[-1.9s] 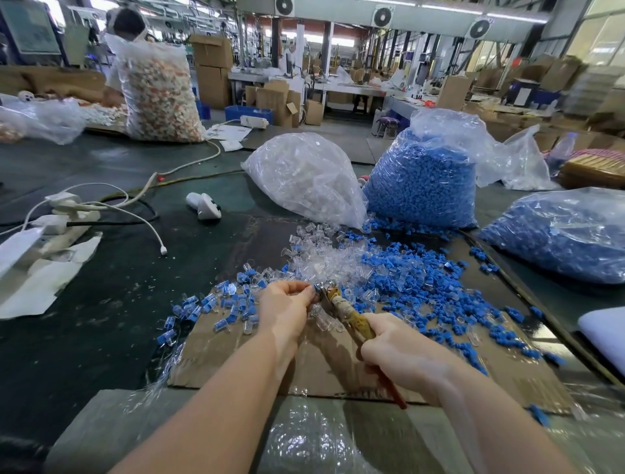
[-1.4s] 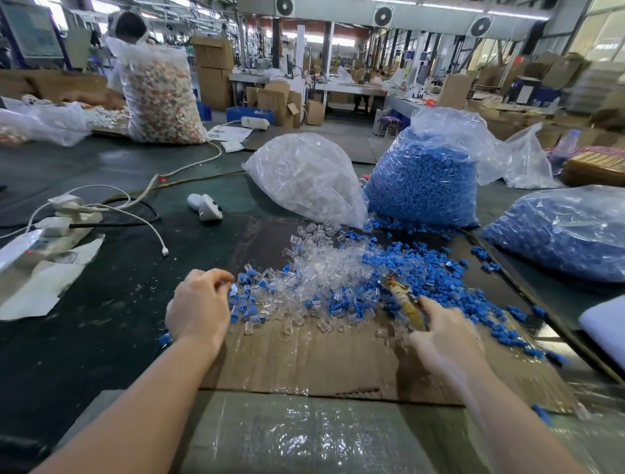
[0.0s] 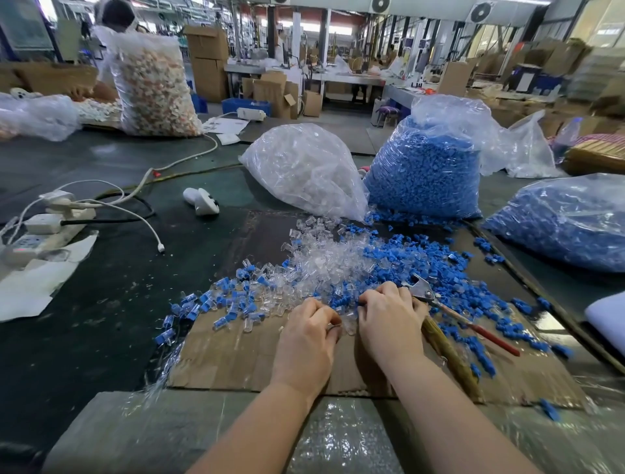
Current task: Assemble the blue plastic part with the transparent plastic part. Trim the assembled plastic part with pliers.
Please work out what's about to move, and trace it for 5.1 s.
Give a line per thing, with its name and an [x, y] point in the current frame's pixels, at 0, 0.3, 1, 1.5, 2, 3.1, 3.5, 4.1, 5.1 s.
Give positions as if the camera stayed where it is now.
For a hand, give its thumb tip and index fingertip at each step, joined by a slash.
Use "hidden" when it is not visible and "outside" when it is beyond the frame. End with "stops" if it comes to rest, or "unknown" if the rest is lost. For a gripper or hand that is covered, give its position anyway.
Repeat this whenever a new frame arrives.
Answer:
pliers with red and yellow handles: [449, 324] [449, 324] [449, 324] [449, 324] [449, 324] [449, 324] [449, 324] [439, 318] [370, 336]
small blue plastic part: hidden hidden hidden [346, 326] [350, 330] [347, 329] [347, 329] [346, 329] [331, 299]
small transparent plastic part: hidden hidden [338, 322] [340, 328] [344, 330] [343, 327] [343, 327] [342, 326] [327, 301]
left hand: [342, 320]/[343, 315] [343, 321]/[347, 313] [340, 319]/[343, 317] [337, 319]/[342, 315] [344, 328]/[349, 324] [343, 325]/[352, 322] [344, 327]/[351, 323] [343, 327]/[348, 323] [327, 300]/[329, 297]
right hand: [364, 297]/[359, 297] [365, 296]/[357, 294] [365, 304]/[370, 310] [354, 328]/[360, 337] [358, 325]/[365, 340] [342, 335]/[345, 324] [341, 336]/[344, 325] [425, 327]/[458, 314] [367, 366]/[357, 361]

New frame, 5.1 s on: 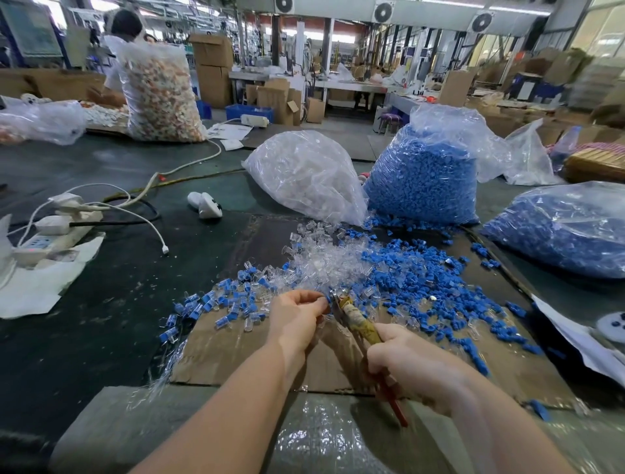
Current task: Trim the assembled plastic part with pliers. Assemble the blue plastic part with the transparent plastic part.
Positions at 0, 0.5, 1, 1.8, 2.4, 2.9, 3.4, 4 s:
pliers with red and yellow handles: [365, 334] [367, 336] [387, 320] [428, 317] [444, 329] stops
left hand: [325, 302]/[328, 298] [327, 301]/[329, 297] [272, 282]/[274, 281] [319, 303]/[322, 291] [333, 318]/[330, 295] [334, 320]/[343, 311] [342, 321]/[343, 317] [335, 320]/[341, 314]
right hand: [363, 365]/[354, 359] [369, 358]/[368, 360] [375, 359]/[368, 319] [409, 319]/[439, 290] [371, 313]/[375, 300] [369, 302]/[360, 303] [368, 320]/[367, 320] [362, 331]/[364, 328]

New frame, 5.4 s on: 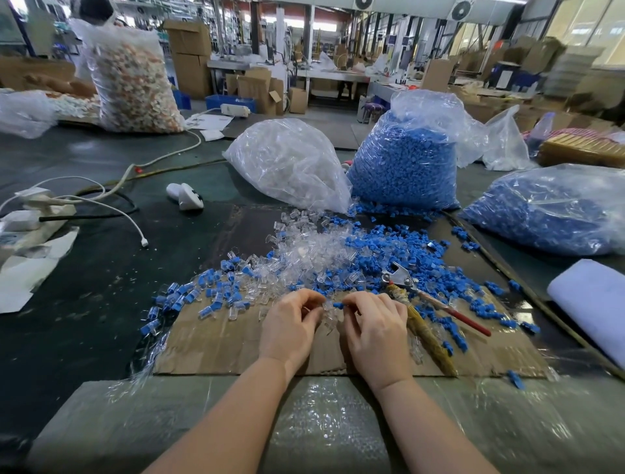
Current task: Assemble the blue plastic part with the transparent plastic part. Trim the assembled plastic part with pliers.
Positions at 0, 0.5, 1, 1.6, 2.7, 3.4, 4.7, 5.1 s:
pliers with red and yellow handles: [426, 310] [426, 310] [426, 310] [426, 310] [412, 299] [361, 308] [380, 288] [401, 293]
small blue plastic part: [338, 305] [334, 307] [332, 308] [332, 308] [323, 297] [319, 284] hidden hidden
small transparent plastic part: [326, 305] [325, 307] [328, 309] [329, 309] [320, 296] [315, 283] hidden hidden
left hand: [323, 308]/[328, 299] [326, 308]/[329, 303] [328, 310]/[332, 306] [333, 312]/[333, 309] [320, 296]/[322, 293] [314, 284]/[317, 283] [269, 270]/[272, 270] [229, 277]/[232, 266]
right hand: [346, 308]/[343, 307] [340, 311]/[338, 309] [333, 314]/[336, 315] [337, 319]/[335, 315] [404, 311]/[429, 293] [350, 323]/[352, 329] [373, 310]/[371, 280] [388, 298]/[410, 274]

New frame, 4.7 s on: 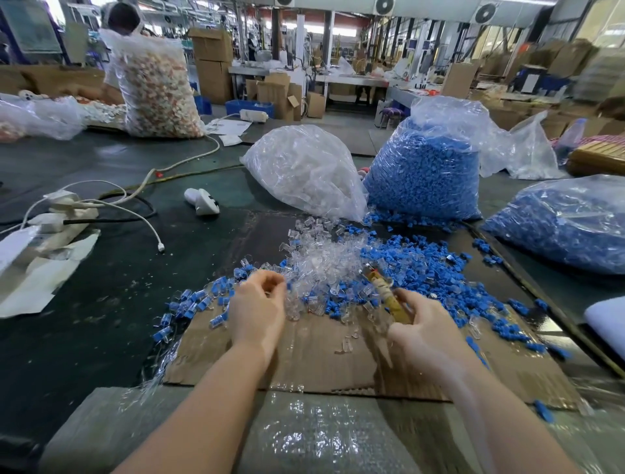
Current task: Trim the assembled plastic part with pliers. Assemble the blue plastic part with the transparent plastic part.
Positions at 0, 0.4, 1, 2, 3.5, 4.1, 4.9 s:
pliers with red and yellow handles: [395, 306] [418, 310] [423, 313] [436, 324] stops
small blue plastic part: hidden hidden hidden hidden hidden [367, 312] [353, 320]
left hand: [281, 281]/[284, 281] [241, 286]/[244, 275] [361, 330]/[356, 312] [352, 320]/[344, 314] [333, 317]/[342, 310] [342, 309]/[348, 299] [347, 321]/[352, 317]
right hand: [388, 328]/[386, 295] [404, 314]/[428, 290] [406, 315]/[434, 289] [368, 291]/[357, 287] [366, 304]/[356, 302] [372, 316]/[367, 310] [355, 328]/[362, 335]

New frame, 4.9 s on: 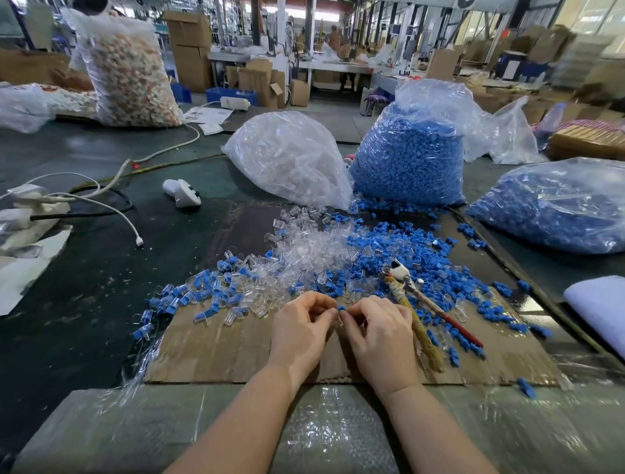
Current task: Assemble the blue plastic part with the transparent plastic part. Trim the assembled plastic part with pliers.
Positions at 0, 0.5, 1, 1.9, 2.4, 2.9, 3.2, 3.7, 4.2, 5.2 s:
pliers with red and yellow handles: [424, 309] [424, 309] [402, 288] [364, 305] [367, 308] [366, 306] [366, 310] [367, 313] [398, 292] [414, 300]
small blue plastic part: [341, 308] [340, 308] [336, 305] [320, 279] [320, 275] [320, 273] [319, 277] [323, 281] hidden hidden
small transparent plastic part: [336, 309] [336, 305] [333, 302] [316, 280] [316, 275] [316, 273] [316, 277] [319, 281] hidden hidden
left hand: [334, 309]/[340, 305] [332, 305]/[340, 298] [332, 301]/[334, 296] [319, 282]/[321, 278] [316, 275]/[318, 271] [315, 274]/[314, 271] [315, 281]/[318, 274] [316, 284]/[320, 278] [223, 263]/[229, 259] [313, 295]/[312, 269]
right hand: [343, 316]/[350, 323] [332, 314]/[336, 303] [382, 292]/[398, 274] [363, 322]/[373, 328] [373, 333]/[372, 324] [377, 332]/[364, 322] [374, 338]/[359, 321] [369, 330]/[361, 329] [390, 313]/[403, 271] [396, 303]/[423, 275]

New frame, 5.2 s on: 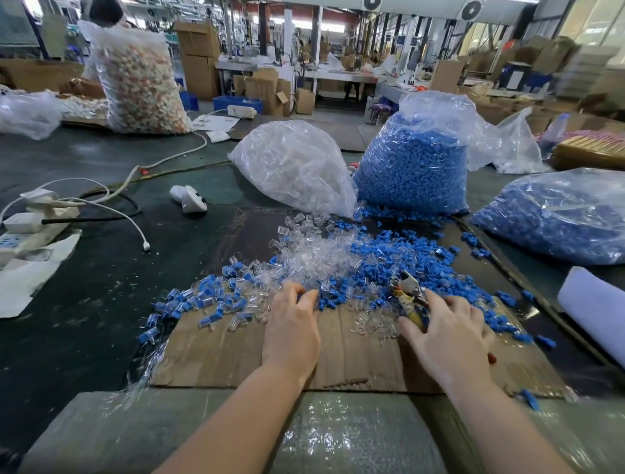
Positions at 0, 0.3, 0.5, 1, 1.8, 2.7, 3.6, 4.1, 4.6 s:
pliers with red and yellow handles: [417, 309] [432, 321] [432, 321] [432, 321] [432, 321] [432, 321] [432, 321] [421, 312] [370, 325]
small blue plastic part: hidden hidden [331, 301] [339, 303] [349, 310] [340, 317] [338, 316] [330, 302] [325, 294]
small transparent plastic part: hidden hidden hidden hidden [335, 310] [336, 313] [335, 312] [326, 301] [321, 295]
left hand: [317, 303]/[316, 277] [322, 310]/[327, 296] [323, 311]/[327, 299] [327, 315]/[331, 305] [334, 312]/[339, 308] [331, 313]/[338, 311] [333, 313]/[334, 310] [327, 304]/[329, 302] [321, 295]/[322, 295]
right hand: [399, 312]/[426, 284] [353, 304]/[346, 281] [337, 296]/[325, 288] [344, 300]/[334, 291] [353, 313]/[352, 313] [341, 324]/[339, 307] [357, 316]/[365, 291] [412, 321]/[436, 321] [364, 337]/[370, 349]

